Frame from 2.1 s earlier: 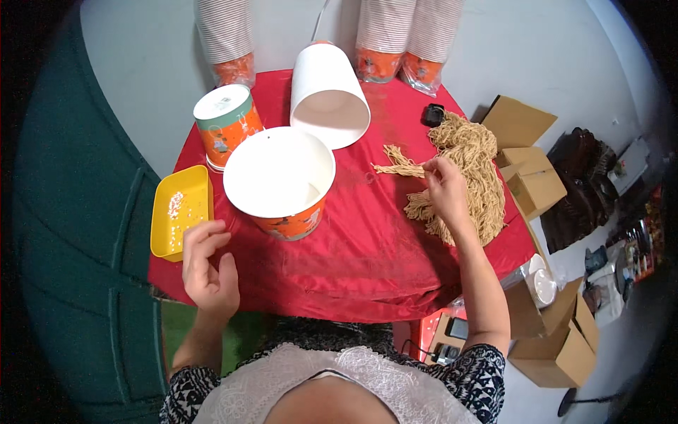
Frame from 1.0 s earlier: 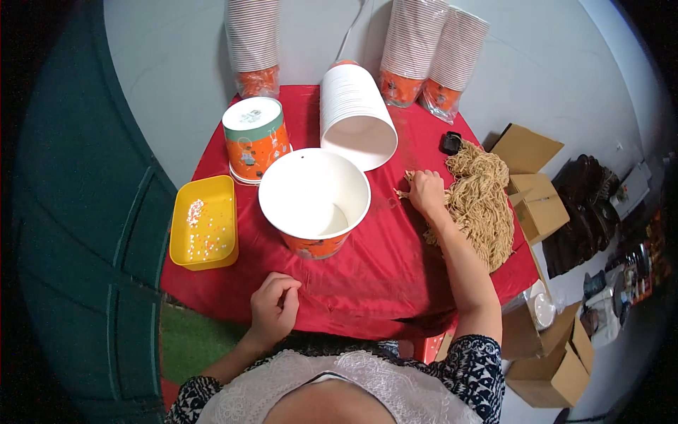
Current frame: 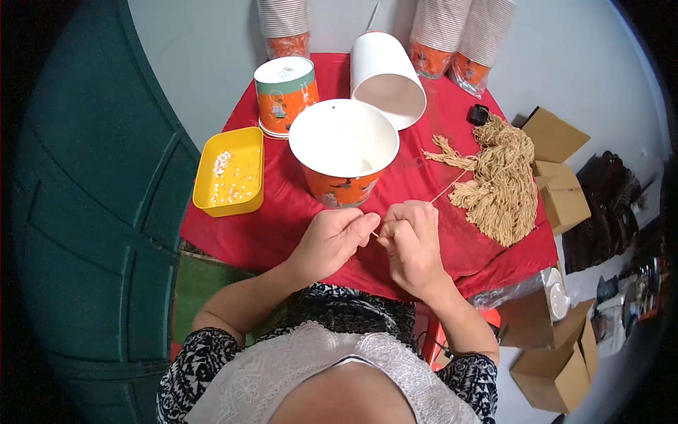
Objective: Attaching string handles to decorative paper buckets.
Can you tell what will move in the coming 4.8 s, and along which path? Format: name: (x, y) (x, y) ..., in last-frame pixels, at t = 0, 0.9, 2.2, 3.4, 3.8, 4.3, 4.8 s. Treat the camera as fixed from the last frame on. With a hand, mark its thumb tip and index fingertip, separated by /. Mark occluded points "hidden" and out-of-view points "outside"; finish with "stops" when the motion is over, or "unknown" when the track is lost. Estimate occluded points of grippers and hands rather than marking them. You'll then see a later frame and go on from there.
orange paper bucket: (343, 154) (343, 154) (343, 154) (343, 154) (341, 141) (331, 135) (344, 135)
tan string handle: (440, 195) (430, 216) (428, 212) (437, 205) (454, 194) (457, 187) (459, 182)
left hand: (367, 219)/(361, 241) (326, 218)/(324, 219) (339, 150)/(356, 132) (360, 169)/(354, 175) (354, 178)/(349, 180) (351, 178)/(347, 177) (362, 177)/(358, 179)
right hand: (382, 238)/(390, 233) (366, 228)/(373, 231) (359, 184)/(368, 188) (374, 187)/(387, 171) (379, 185)/(385, 186) (371, 172)/(375, 173) (374, 176)/(379, 172)

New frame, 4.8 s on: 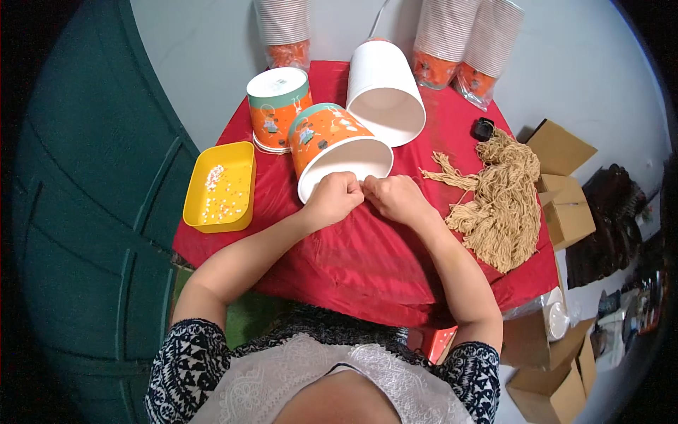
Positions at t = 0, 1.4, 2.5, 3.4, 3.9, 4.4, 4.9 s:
tan string handle: (458, 202) (357, 271) (357, 270) stops
right hand: (369, 194)/(374, 190) (370, 202)/(378, 207) (361, 204)/(363, 205) (364, 192)/(365, 188) (367, 190)/(364, 184) (364, 196)/(359, 188) (368, 204)/(368, 201)

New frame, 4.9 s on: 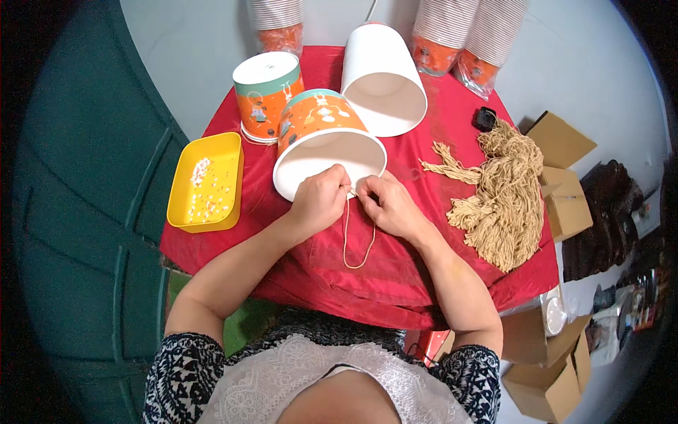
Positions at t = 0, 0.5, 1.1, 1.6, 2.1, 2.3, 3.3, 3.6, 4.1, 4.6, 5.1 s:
left hand: (342, 184)/(341, 185) (335, 184)/(332, 187) (354, 187)/(349, 189) (352, 195)/(352, 190) (354, 194)/(352, 193) (356, 194)/(356, 191) (354, 179)/(355, 185) (345, 179)/(348, 179) (349, 194)/(347, 193) stops
right hand: (366, 197)/(366, 195) (369, 205)/(361, 193) (367, 202)/(363, 194) (363, 195)/(361, 194) (383, 173)/(382, 176) (371, 187)/(372, 183) (362, 187)/(364, 186) (363, 187)/(365, 186) (359, 190)/(361, 188) (358, 191)/(363, 187) (360, 199)/(363, 196)

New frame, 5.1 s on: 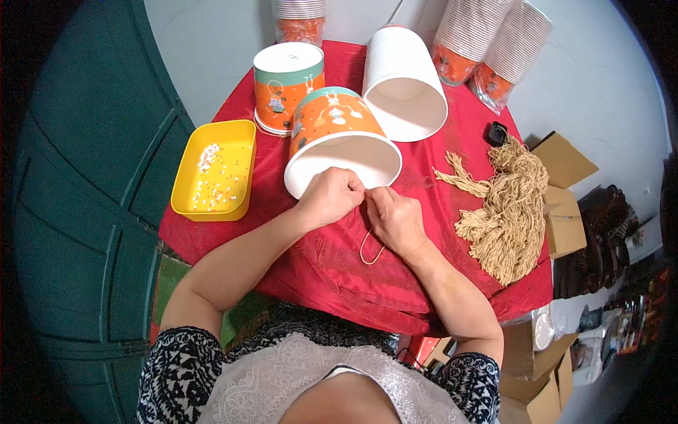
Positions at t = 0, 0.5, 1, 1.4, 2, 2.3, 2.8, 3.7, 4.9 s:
left hand: (358, 196)/(357, 197) (353, 189)/(354, 187) (355, 202)/(352, 198) (359, 203)/(353, 200) (347, 189)/(347, 192) (345, 189)/(342, 191) (353, 192)/(345, 193) (355, 199)/(350, 193) (351, 196)/(348, 198)
right hand: (371, 201)/(375, 198) (367, 203)/(367, 198) (368, 198)/(365, 197) (368, 197)/(366, 200) (374, 196)/(372, 197) (375, 202)/(373, 202) (375, 204)/(371, 199) (376, 191)/(376, 198) (378, 181)/(377, 188)

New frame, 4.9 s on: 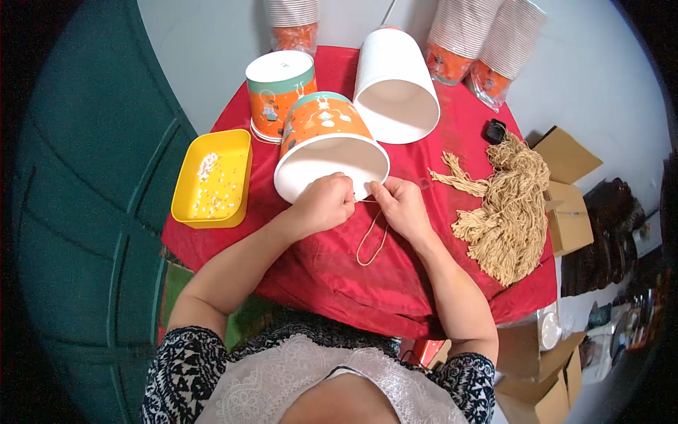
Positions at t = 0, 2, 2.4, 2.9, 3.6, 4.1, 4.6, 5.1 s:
orange paper bucket: (329, 144) (343, 209) (339, 192) (344, 178) (347, 166) stops
tan string handle: (361, 262) (399, 216) (445, 204) (443, 219) (439, 235) (429, 229) (413, 237) (412, 246)
left hand: (347, 201)/(345, 203) (361, 226)/(362, 152) (372, 182)/(351, 133) (364, 155)/(357, 123) (416, 251)/(434, 230) (418, 237)/(420, 230) (423, 209)/(418, 204) (385, 145)/(410, 149)
right hand: (373, 185)/(373, 192) (402, 175)/(403, 165) (497, 234)/(487, 241) (539, 252)/(519, 255) (504, 238)/(488, 250) (462, 230)/(456, 216) (427, 230)/(425, 228) (446, 226)/(444, 223)

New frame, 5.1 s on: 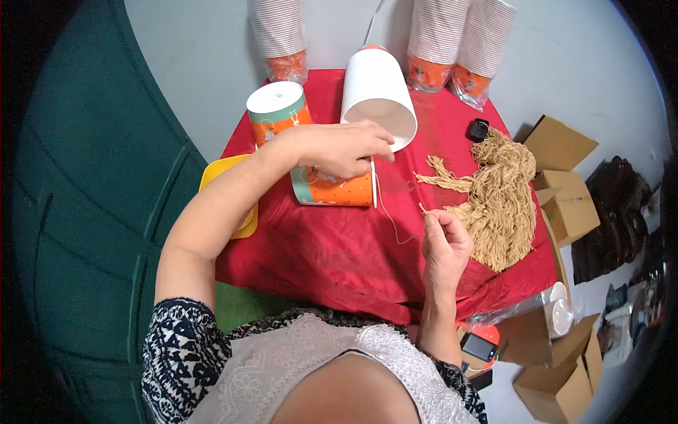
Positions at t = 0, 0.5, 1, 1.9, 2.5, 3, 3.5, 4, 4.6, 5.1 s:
orange paper bucket: (335, 178) (368, 198) (358, 192) (365, 193) (375, 191) (375, 191) (375, 191) (362, 199) (343, 155) (356, 164)
tan string handle: (398, 238) (443, 197) (419, 217) (411, 228) (407, 226) (406, 223) (402, 229) hidden hidden (412, 181)
left hand: (366, 155)/(388, 155) (355, 186)/(353, 178) (363, 230)/(361, 220) (366, 238)/(358, 233) (349, 209)/(353, 205) (363, 213)/(372, 204) (388, 225)/(383, 227) (383, 243)/(380, 242) (341, 196)/(339, 197) (355, 221)/(354, 217)
right hand: (427, 218)/(425, 216) (492, 214)/(489, 213) (434, 259)/(443, 256) (407, 252)/(415, 256) (400, 248)/(407, 252) (397, 243)/(404, 247) (393, 235)/(400, 237) (409, 174)/(416, 194) (378, 177)/(373, 190) (384, 202)/(400, 211)

